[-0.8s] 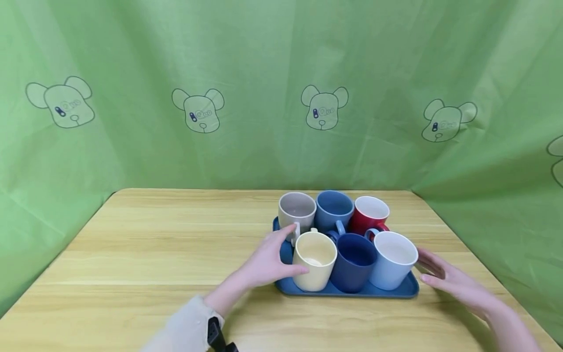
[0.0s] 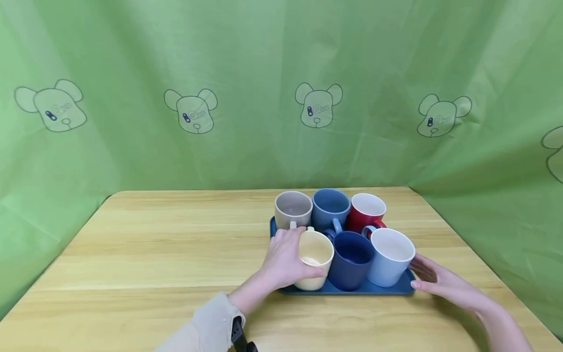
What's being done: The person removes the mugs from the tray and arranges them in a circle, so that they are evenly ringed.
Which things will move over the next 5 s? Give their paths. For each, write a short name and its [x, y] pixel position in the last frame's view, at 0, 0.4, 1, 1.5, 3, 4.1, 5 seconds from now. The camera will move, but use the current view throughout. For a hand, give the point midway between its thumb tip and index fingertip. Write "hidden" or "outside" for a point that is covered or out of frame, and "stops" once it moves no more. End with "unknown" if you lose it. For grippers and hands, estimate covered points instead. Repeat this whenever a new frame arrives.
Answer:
cream yellow mug: [313, 259] [313, 260] [316, 255] [297, 249] [201, 218] stops
left hand: [328, 249] [329, 249] [332, 245] [312, 235] [216, 204] [245, 205] [347, 253]

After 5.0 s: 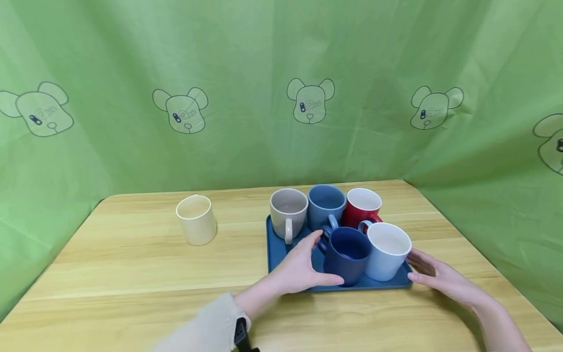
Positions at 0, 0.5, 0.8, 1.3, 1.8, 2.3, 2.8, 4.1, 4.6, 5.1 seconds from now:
navy blue mug: [347, 256] [348, 257] [349, 256] [349, 256] [348, 256] [347, 263] [298, 269] [155, 237] [158, 238] [161, 237]
left hand: [344, 250] [353, 242] [361, 244] [364, 244] [362, 245] [361, 252] [316, 259] [172, 223] [173, 224] [177, 224]

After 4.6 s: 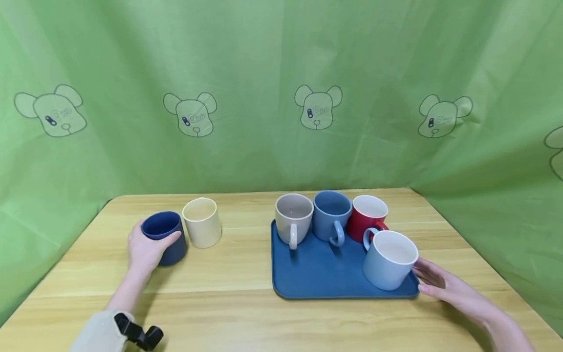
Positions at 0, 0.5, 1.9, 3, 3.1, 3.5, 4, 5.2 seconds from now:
left hand: [179, 225] [183, 226] [221, 226] [352, 246] [363, 249] [385, 248] [402, 250] [405, 250]

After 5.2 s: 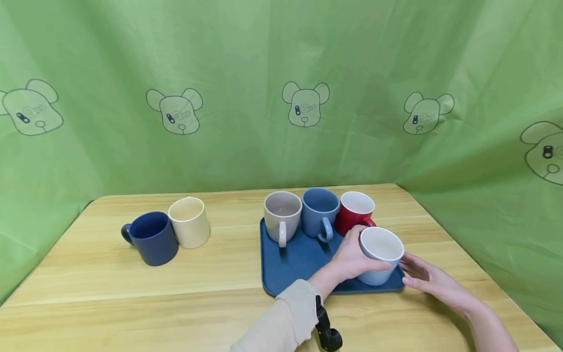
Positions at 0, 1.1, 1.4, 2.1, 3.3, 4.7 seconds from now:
light blue mug with white interior: [379, 256] [372, 274] [357, 285] [277, 265] [231, 238] [221, 238]
left hand: [391, 245] [382, 260] [367, 269] [288, 252] [243, 227] [234, 228]

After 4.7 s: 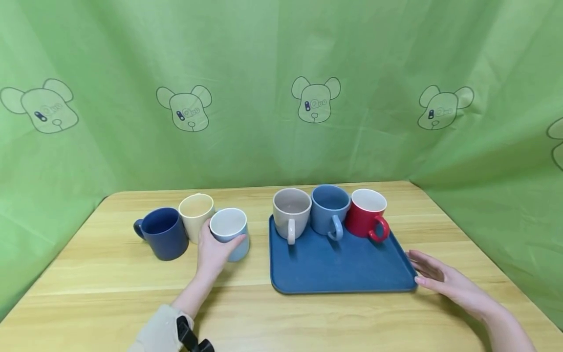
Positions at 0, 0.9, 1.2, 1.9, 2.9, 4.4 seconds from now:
gray-beige mug: [291, 213] [291, 213] [291, 213] [291, 213] [292, 213] [262, 228]
left hand: [243, 225] [231, 229] [227, 231] [277, 223] [311, 228] [271, 259]

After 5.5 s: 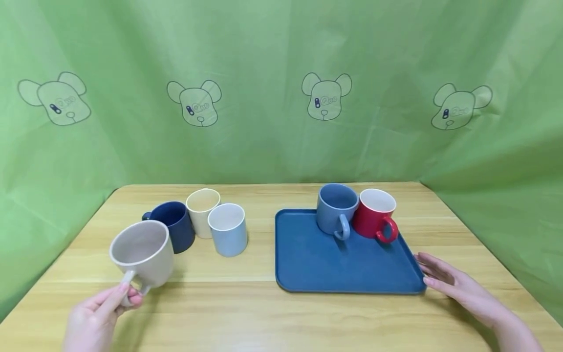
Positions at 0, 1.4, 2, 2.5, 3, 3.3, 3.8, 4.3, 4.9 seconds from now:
left hand: [150, 286] [166, 282] [174, 280] [166, 272] [267, 246] [312, 231] [346, 224] [364, 229] [349, 226]

